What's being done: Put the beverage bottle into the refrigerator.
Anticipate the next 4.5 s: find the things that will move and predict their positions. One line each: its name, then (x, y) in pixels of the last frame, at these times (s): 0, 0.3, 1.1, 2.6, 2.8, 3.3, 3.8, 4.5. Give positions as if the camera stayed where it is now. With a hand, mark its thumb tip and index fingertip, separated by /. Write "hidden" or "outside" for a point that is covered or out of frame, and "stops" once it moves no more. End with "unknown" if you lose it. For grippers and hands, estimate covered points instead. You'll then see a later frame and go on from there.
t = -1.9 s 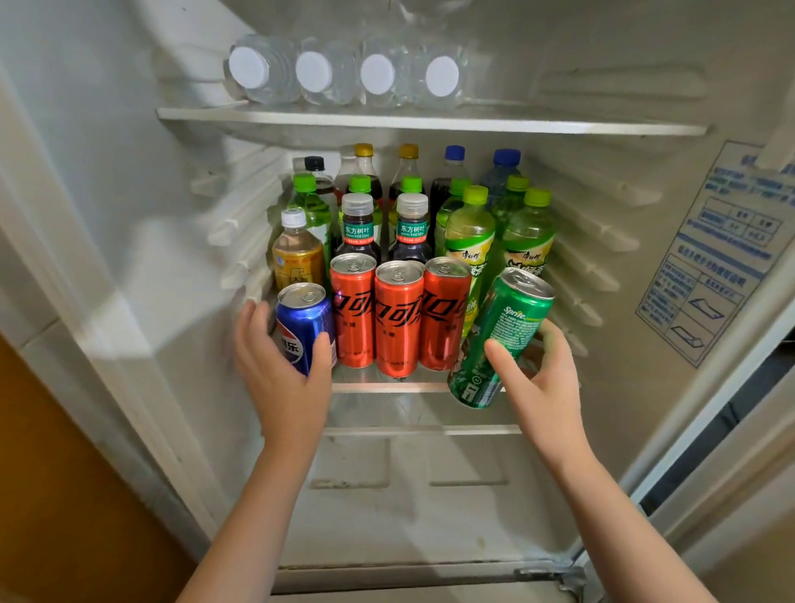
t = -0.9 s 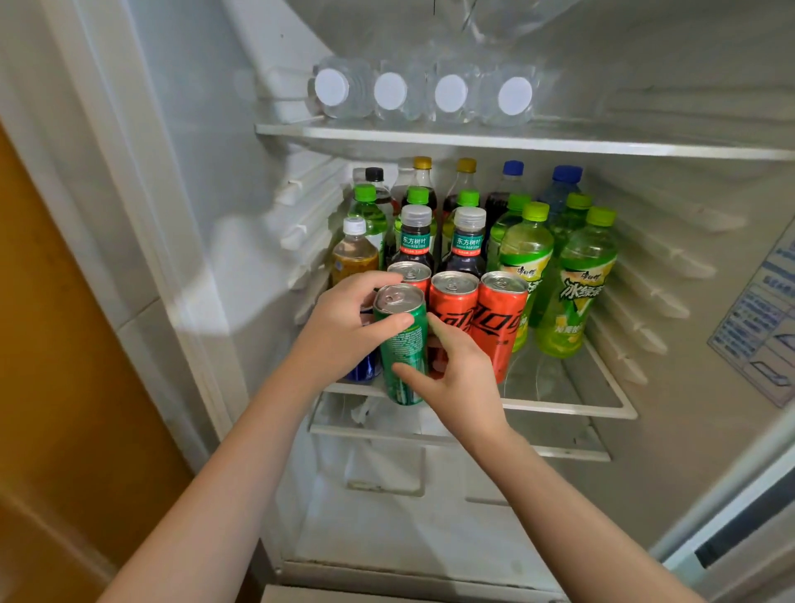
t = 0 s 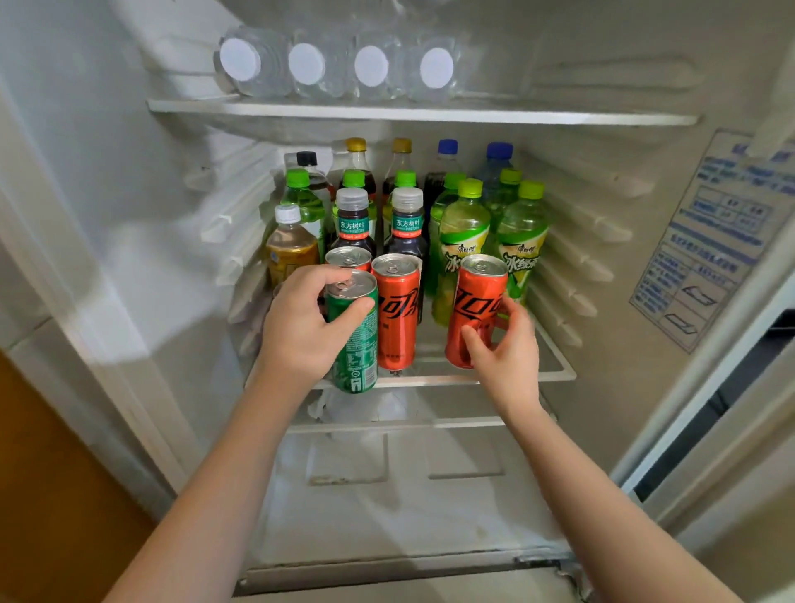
blue Pepsi can: (306, 360) (306, 360) (306, 360) (306, 360) (306, 360) (306, 360) (306, 360) (302, 326)
green Sprite can: (354, 332) (354, 333) (359, 333) (355, 341) (346, 345) (345, 342) (370, 322) (363, 313)
red Coca-Cola can: (475, 311) (525, 311) (542, 300) stops
red Coca-Cola can: (349, 262) (349, 262) (349, 262) (349, 262) (350, 269) (408, 309) (418, 309) (414, 326)
left hand: (364, 302)/(350, 274) (365, 300)/(351, 275) (374, 298)/(354, 273) (370, 319)/(348, 291) (360, 324)/(342, 296) (362, 310)/(344, 288) (391, 273)/(367, 260) (310, 330)/(269, 286)
right hand: (464, 327)/(497, 295) (517, 327)/(544, 292) (469, 345)/(498, 314) (384, 269)/(387, 236) (346, 278)/(356, 250) (391, 283)/(402, 251) (411, 285)/(436, 259) (355, 287)/(360, 242)

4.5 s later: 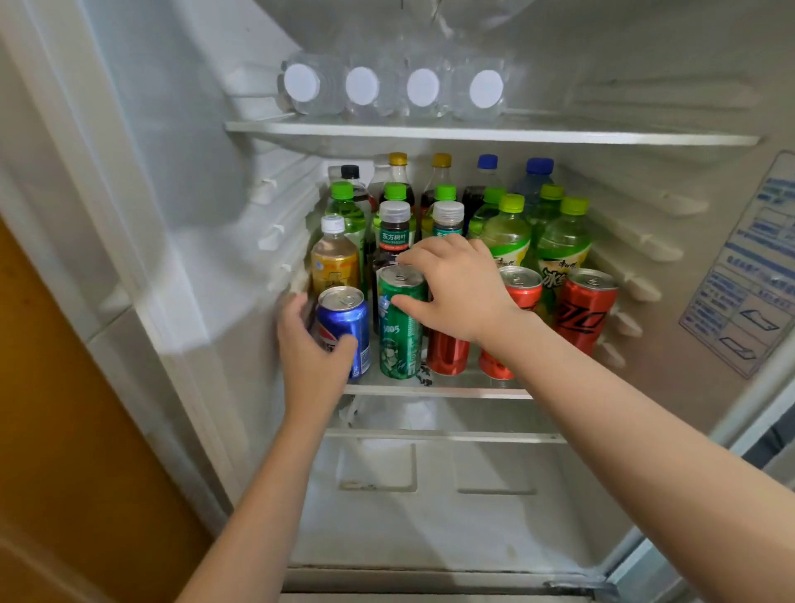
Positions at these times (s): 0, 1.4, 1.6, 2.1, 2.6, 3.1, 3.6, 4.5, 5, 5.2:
blue Pepsi can: (343, 332) (312, 329) (308, 332) (307, 332) (354, 334) stops
green Sprite can: (400, 322) (386, 313) (385, 314) (383, 314) (385, 312) (393, 313) (390, 313) (396, 314) (445, 318) (445, 318)
red Coca-Cola can: (448, 338) (448, 338) (448, 338) (448, 338) (447, 320) stops
left hand: (347, 336)/(310, 293) (353, 356)/(307, 325) (355, 358)/(309, 328) (357, 359)/(307, 327) (407, 367)/(373, 329) (398, 289)/(390, 261) (388, 286)/(393, 265) (403, 289)/(400, 263) (446, 283)/(452, 263) (455, 285)/(458, 262)
right hand: (394, 296)/(398, 253) (378, 291)/(376, 260) (385, 295)/(377, 265) (389, 295)/(377, 262) (460, 309)/(456, 271) (464, 306)/(460, 270) (450, 296)/(454, 269) (471, 274)/(464, 254) (522, 296)/(512, 272) (529, 296)/(517, 275)

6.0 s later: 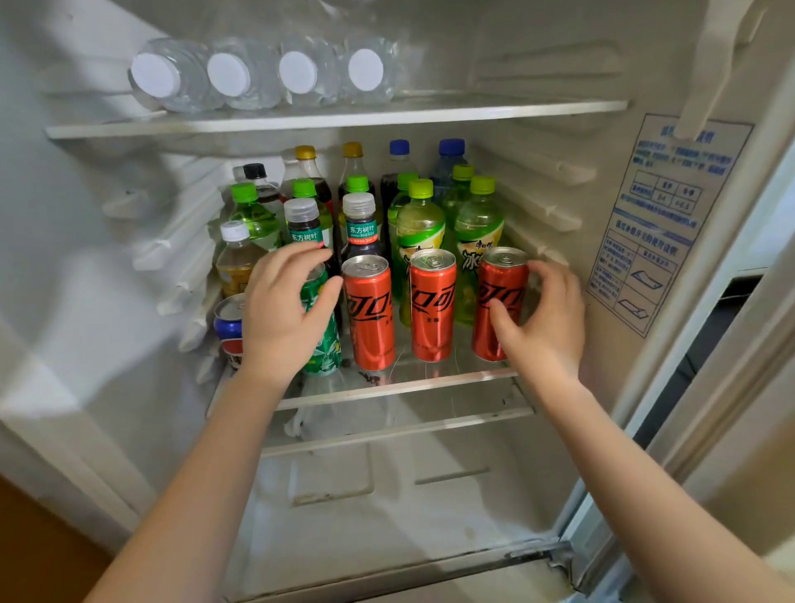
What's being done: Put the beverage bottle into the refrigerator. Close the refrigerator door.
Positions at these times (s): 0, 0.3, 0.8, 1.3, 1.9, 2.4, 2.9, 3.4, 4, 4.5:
blue Pepsi can: (232, 331) (232, 331) (242, 336) (250, 341) (249, 340) (253, 351) stops
refrigerator door: (733, 466) (733, 466) (733, 466) (733, 466) (733, 466) (733, 466) (733, 466) outside hidden hidden
left hand: (331, 278)/(324, 250) (321, 305)/(306, 276) (306, 312)/(272, 276) (285, 366)/(219, 329) (276, 373)/(209, 341) (372, 458)/(361, 425) outside outside unknown
right hand: (496, 303)/(526, 267) (480, 314)/(517, 274) (474, 312)/(513, 273) (473, 346)/(511, 307) (491, 380)/(524, 341) (745, 519)/(721, 463) outside outside unknown

